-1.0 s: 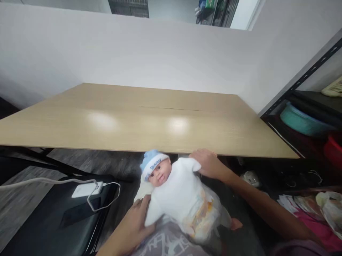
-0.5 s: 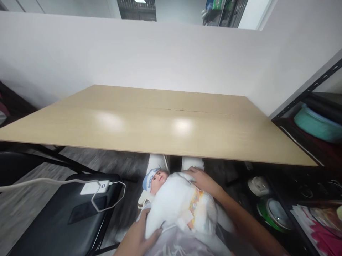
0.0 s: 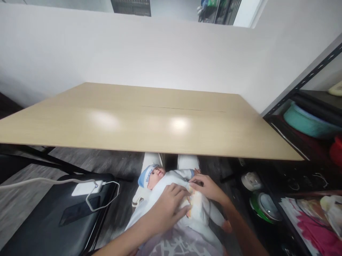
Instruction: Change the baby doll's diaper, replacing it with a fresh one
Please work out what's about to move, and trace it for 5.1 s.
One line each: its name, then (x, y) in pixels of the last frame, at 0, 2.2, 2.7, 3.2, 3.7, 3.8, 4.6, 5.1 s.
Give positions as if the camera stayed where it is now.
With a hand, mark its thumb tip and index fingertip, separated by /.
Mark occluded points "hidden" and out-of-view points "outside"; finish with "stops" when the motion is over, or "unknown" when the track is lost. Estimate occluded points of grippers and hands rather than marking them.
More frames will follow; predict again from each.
baby doll in white outfit: (172, 191) (174, 192) (176, 193) (170, 195) (167, 200) stops
white disposable diaper: (197, 207) (213, 219) (211, 204) (210, 190) (195, 177) stops
left hand: (189, 209)/(191, 199) (212, 210)/(208, 192) (214, 212)/(212, 195) (213, 223)/(211, 204) (206, 237)/(208, 220) (206, 238)/(208, 220) (207, 238)/(210, 218) (206, 238)/(210, 216)
right hand: (189, 185)/(189, 186) (210, 229)/(211, 225) unknown

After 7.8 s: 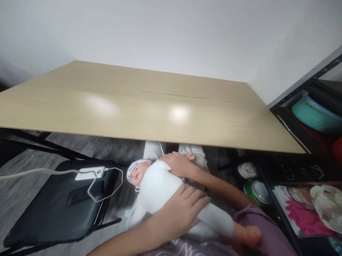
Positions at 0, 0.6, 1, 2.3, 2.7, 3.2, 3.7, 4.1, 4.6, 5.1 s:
baby doll in white outfit: (165, 191) (183, 170) (188, 155) (180, 112) (181, 104) (181, 95) (182, 93) stops
left hand: (202, 219)/(208, 201) (154, 165)/(144, 146) (166, 142)/(163, 133) (163, 105)/(155, 104) (165, 99)/(158, 96) (165, 91)/(157, 87) (162, 92)/(157, 88) stops
right hand: (168, 165)/(160, 162) (198, 141)/(202, 130) (208, 142)/(210, 140) (205, 113)/(207, 114) (203, 106)/(206, 107) (204, 99)/(206, 99) (203, 97)/(207, 98) stops

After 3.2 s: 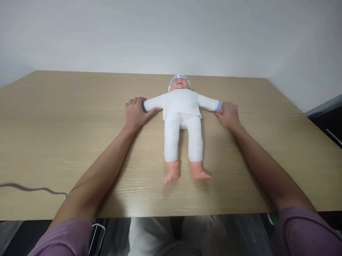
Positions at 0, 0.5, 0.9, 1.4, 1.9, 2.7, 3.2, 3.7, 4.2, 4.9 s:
baby doll in white outfit: (182, 110) (183, 104) stops
left hand: (158, 109)/(147, 102) (154, 107)/(146, 102) (155, 108)/(147, 104) (155, 109)/(147, 104) (155, 109)/(147, 104) (154, 108)/(146, 103) (149, 109)/(145, 105) (148, 108)/(145, 105) (150, 109)/(145, 105) (147, 109)/(144, 105)
right hand: (214, 111)/(218, 111) (213, 108)/(218, 108) (213, 110)/(217, 107) (209, 111)/(214, 105) (211, 108)/(216, 107) stops

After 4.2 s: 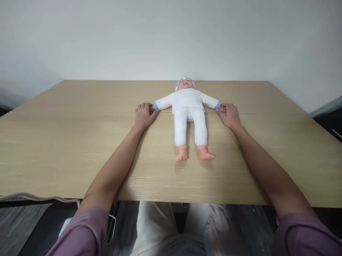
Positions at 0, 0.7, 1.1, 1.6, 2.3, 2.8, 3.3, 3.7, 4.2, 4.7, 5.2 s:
white disposable diaper: (219, 228) (219, 228) (219, 228) (219, 228) (219, 228) (219, 228) (216, 225) outside (207, 244) (199, 220) (196, 199)
left hand: (157, 110)/(153, 107) (155, 111)/(152, 107) (150, 111)/(151, 108) (151, 114)/(150, 108) (155, 146)/(156, 138) (173, 233)/(177, 229) unknown
right hand: (217, 110)/(220, 107) (218, 111)/(219, 107) (219, 113)/(220, 107) (220, 115)/(221, 108) (220, 140)/(221, 130) (236, 222)/(238, 216) (223, 222)/(223, 209) outside (224, 247)/(224, 224) (186, 206)/(184, 180) (186, 195)/(183, 173)

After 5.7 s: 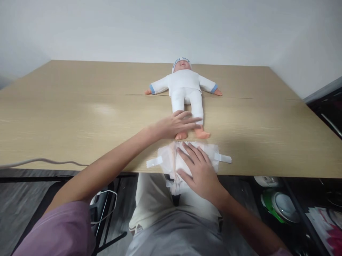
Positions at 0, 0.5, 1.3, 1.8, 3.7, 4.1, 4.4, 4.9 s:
baby doll in white outfit: (185, 86) (185, 86) (183, 78) (181, 75) (183, 83) stops
white disposable diaper: (188, 171) (188, 169) (187, 172) (188, 146) (184, 113) stops
left hand: (179, 131)/(202, 127) (187, 130)/(200, 130) (199, 104)/(207, 98) (196, 87)/(202, 75) (174, 124)/(178, 110) (167, 128)/(174, 118) (166, 127)/(174, 119) (164, 127)/(173, 120)
right hand: (178, 169)/(177, 150) (178, 169)/(176, 149) (176, 161)/(173, 142) (173, 129)/(172, 115) (202, 117)/(198, 111) (206, 119)/(197, 119) (206, 119)/(195, 120) (208, 121)/(194, 120)

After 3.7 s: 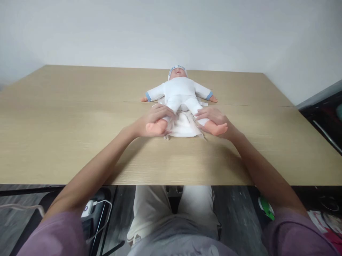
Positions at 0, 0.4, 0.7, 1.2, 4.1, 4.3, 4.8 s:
baby doll in white outfit: (180, 93) (179, 93) (178, 93) (179, 93) (179, 101) stops
white disposable diaper: (183, 122) (183, 122) (183, 122) (183, 122) (179, 112) (180, 114) (181, 119)
left hand: (172, 134)/(176, 121) (165, 138)/(172, 127) (164, 137)/(172, 128) (162, 136)/(172, 130) (174, 95)/(171, 102) (174, 96)/(167, 105) (196, 107)/(192, 106)
right hand: (200, 126)/(196, 120) (204, 127)/(195, 128) (204, 128)/(193, 128) (205, 130)/(192, 129) (188, 99)/(186, 102) (191, 99)/(190, 104) (208, 116)/(212, 118)

